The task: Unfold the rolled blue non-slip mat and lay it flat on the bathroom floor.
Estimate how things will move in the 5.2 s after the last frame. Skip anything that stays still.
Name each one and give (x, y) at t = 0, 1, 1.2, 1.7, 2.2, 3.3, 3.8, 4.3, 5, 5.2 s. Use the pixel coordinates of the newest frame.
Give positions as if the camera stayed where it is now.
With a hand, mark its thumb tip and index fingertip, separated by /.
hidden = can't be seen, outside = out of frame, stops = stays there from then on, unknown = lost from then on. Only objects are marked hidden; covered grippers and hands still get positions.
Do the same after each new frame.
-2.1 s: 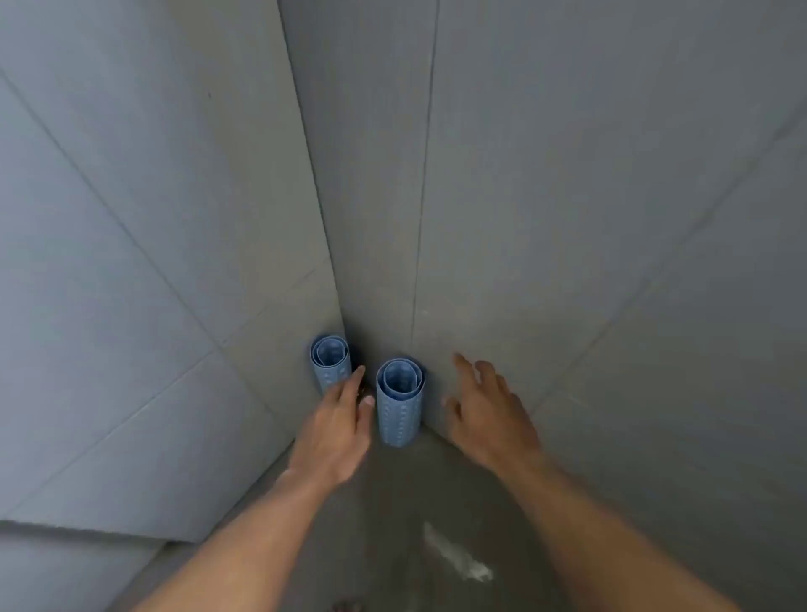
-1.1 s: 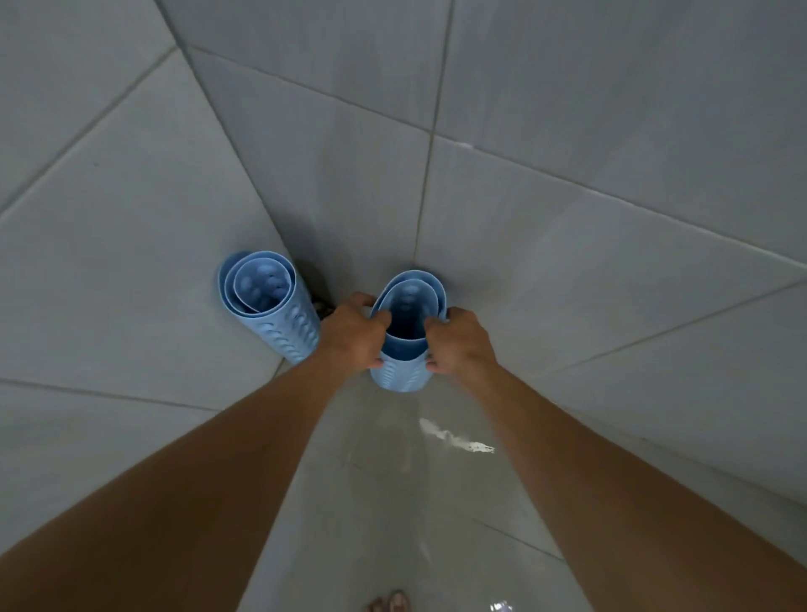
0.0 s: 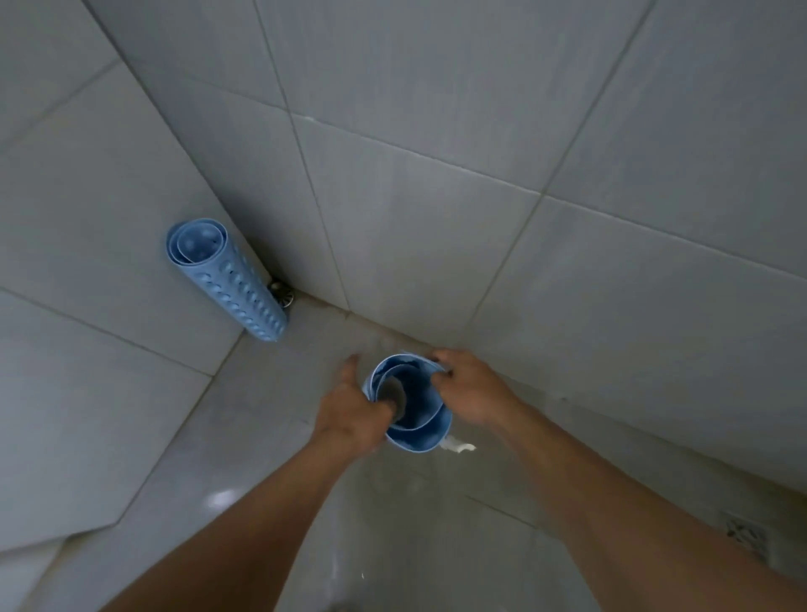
blue non-slip bath mat: (411, 401) (435, 459) (445, 462) (456, 451) (451, 467) (470, 472) (478, 480) (487, 496) (498, 500) (499, 500)
left hand: (398, 407)/(364, 358) (415, 437)/(419, 430) (437, 451)/(437, 442) (432, 441)/(455, 423) (455, 460)/(456, 415) (460, 446)/(458, 441) (483, 461)/(472, 440) (454, 459)/(470, 461) (461, 474)/(472, 467) (453, 491)/(462, 472)
right hand: (435, 375)/(417, 364) (453, 468)/(441, 418) (460, 490)/(460, 418) (466, 460)/(481, 411) (479, 444)/(467, 418) (496, 442)/(503, 429) (513, 448)/(534, 442) (504, 475)/(535, 462) (486, 506)/(541, 484) (511, 518)/(526, 481)

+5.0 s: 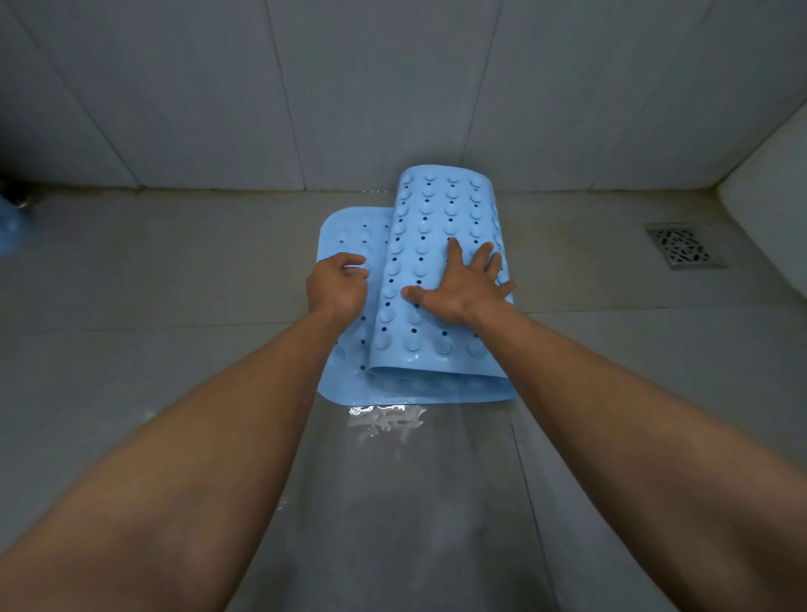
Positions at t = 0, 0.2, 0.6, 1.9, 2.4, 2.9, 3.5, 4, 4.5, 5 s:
blue non-slip bath mat: (419, 288) (421, 293) (390, 297) (367, 306) (366, 311) (375, 310) (380, 313) (390, 314) (401, 319) (439, 316)
left hand: (357, 278)/(368, 264) (361, 314)/(365, 293) (334, 325)/(319, 298) (325, 337)/(306, 303) (347, 355)/(321, 316) (362, 354)/(342, 318) (393, 356)/(374, 320) (454, 369)/(430, 329) (483, 373)/(465, 332) (533, 371)/(515, 331)
right hand: (403, 289)/(458, 236) (442, 293)/(441, 244) (378, 304)/(430, 248) (440, 329)/(442, 286) (419, 372)/(467, 303) (451, 368)/(456, 309) (465, 360)/(491, 310) (487, 375)/(504, 324) (561, 354)/(578, 302) (580, 368)/(593, 353)

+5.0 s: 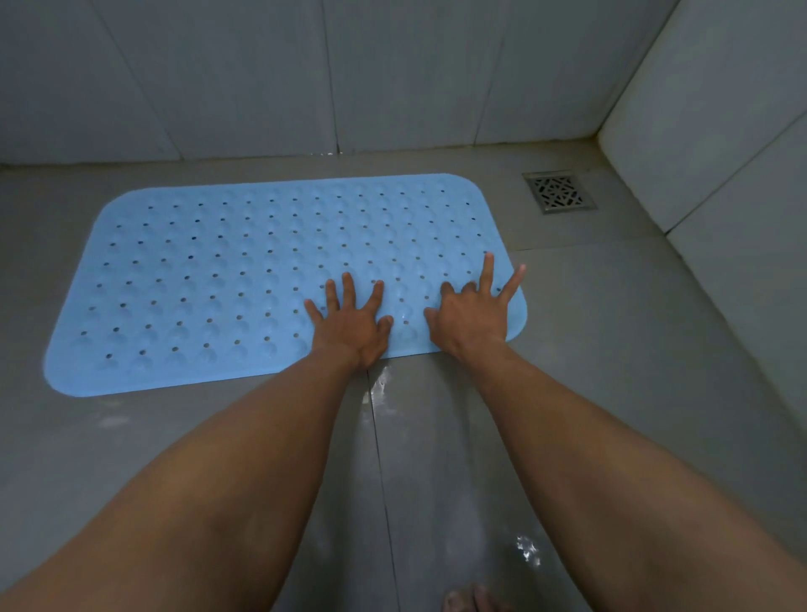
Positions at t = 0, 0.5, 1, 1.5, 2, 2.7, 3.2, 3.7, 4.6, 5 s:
left hand: (389, 314)/(377, 279) (290, 300)/(274, 268) (212, 302)/(177, 275) (204, 304)/(164, 278) (200, 302)/(167, 279) (186, 221)/(170, 198) (183, 219)/(166, 194) (184, 219)/(169, 196) (367, 205)/(355, 185) (369, 206)/(358, 185)
right hand: (431, 307)/(451, 294) (340, 300)/(354, 263) (305, 301)/(342, 259) (303, 301)/(338, 260) (299, 296)/(339, 259) (220, 218)/(240, 192) (218, 214)/(237, 188) (220, 216)/(238, 189) (399, 209)/(409, 186) (401, 207)/(403, 184)

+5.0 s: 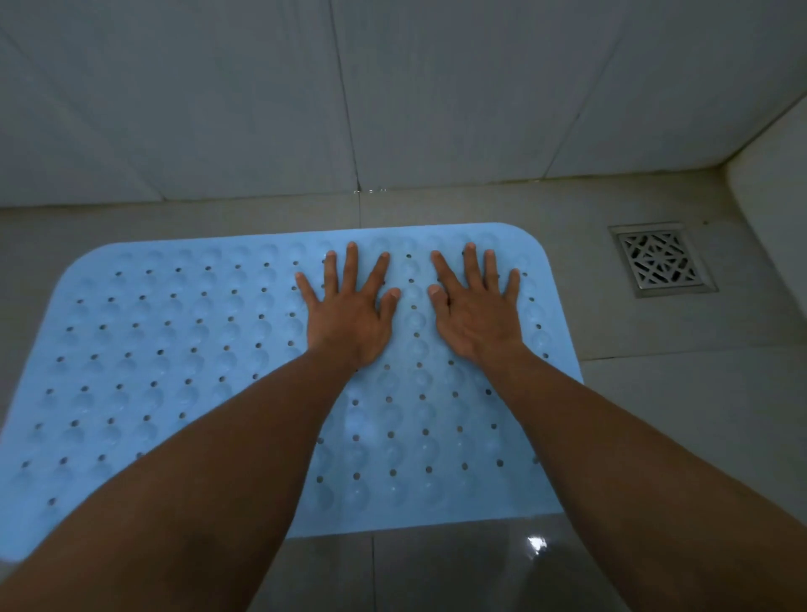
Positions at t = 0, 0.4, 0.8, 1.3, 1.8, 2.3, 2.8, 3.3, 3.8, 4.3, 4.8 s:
left hand: (393, 288)/(381, 250) (393, 288)/(381, 251) (326, 305)/(312, 264) (139, 397)/(126, 347) (146, 395)/(115, 347) (144, 392)/(107, 342) (365, 397)/(352, 339) (393, 402)/(368, 346) (389, 401)/(366, 344) (175, 362)/(159, 303) outside
right hand: (437, 285)/(441, 248) (436, 289)/(444, 249) (394, 299)/(416, 256) (183, 394)/(205, 341) (182, 392)/(223, 337) (186, 395)/(217, 336) (422, 389)/(455, 334) (429, 393)/(461, 338) (430, 396)/(461, 339) (282, 347)/(313, 290) outside

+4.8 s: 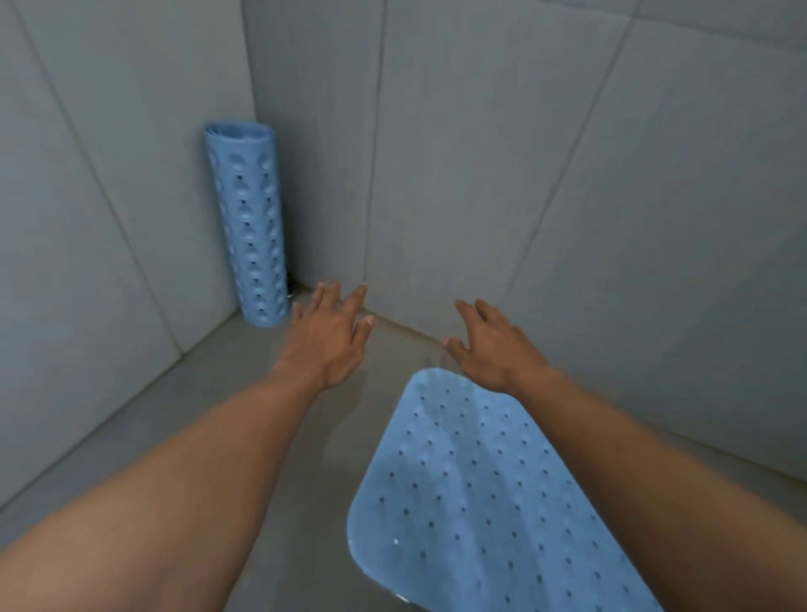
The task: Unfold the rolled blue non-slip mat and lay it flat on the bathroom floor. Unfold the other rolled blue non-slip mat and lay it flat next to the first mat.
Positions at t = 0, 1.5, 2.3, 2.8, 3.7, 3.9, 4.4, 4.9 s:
blue non-slip bath mat: (251, 223) (250, 215) (240, 294) (280, 488) outside outside hidden hidden
left hand: (368, 315)/(359, 281) (239, 139)/(242, 146) (193, 217)/(202, 208) (160, 443)/(187, 389) unknown
right hand: (446, 335)/(459, 296) (250, 196)/(274, 154) (236, 291)/(249, 225) (257, 509)/(284, 395) outside outside outside unknown

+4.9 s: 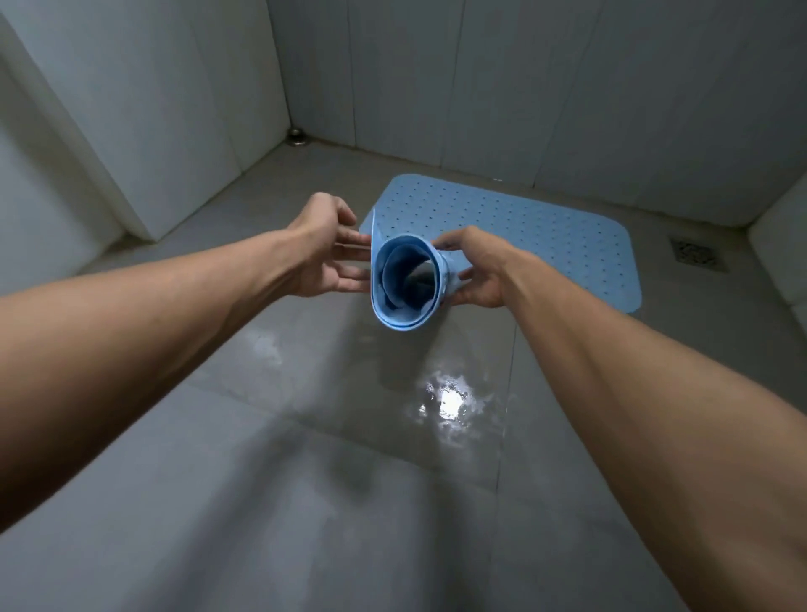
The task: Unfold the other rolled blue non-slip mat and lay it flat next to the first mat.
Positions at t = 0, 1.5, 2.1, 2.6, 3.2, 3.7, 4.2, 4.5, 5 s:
blue non-slip bath mat: (407, 278) (406, 351) (406, 338) (407, 340) (416, 341) (432, 347) (441, 351) stops
left hand: (350, 228)/(375, 246) (386, 368)/(373, 333) (369, 347)/(360, 312) (392, 348)/(374, 316) (433, 349)/(421, 317) (467, 374)/(460, 342) (462, 371)/(450, 338) (454, 365)/(443, 333) (500, 377)/(485, 342)
right hand: (437, 255)/(444, 261) (402, 342)/(456, 327) (432, 334)/(455, 306) (434, 338)/(483, 308) (445, 356)/(489, 314) (516, 364)/(532, 327) (520, 375)/(566, 340) (536, 376)/(563, 349) (526, 398)/(566, 359)

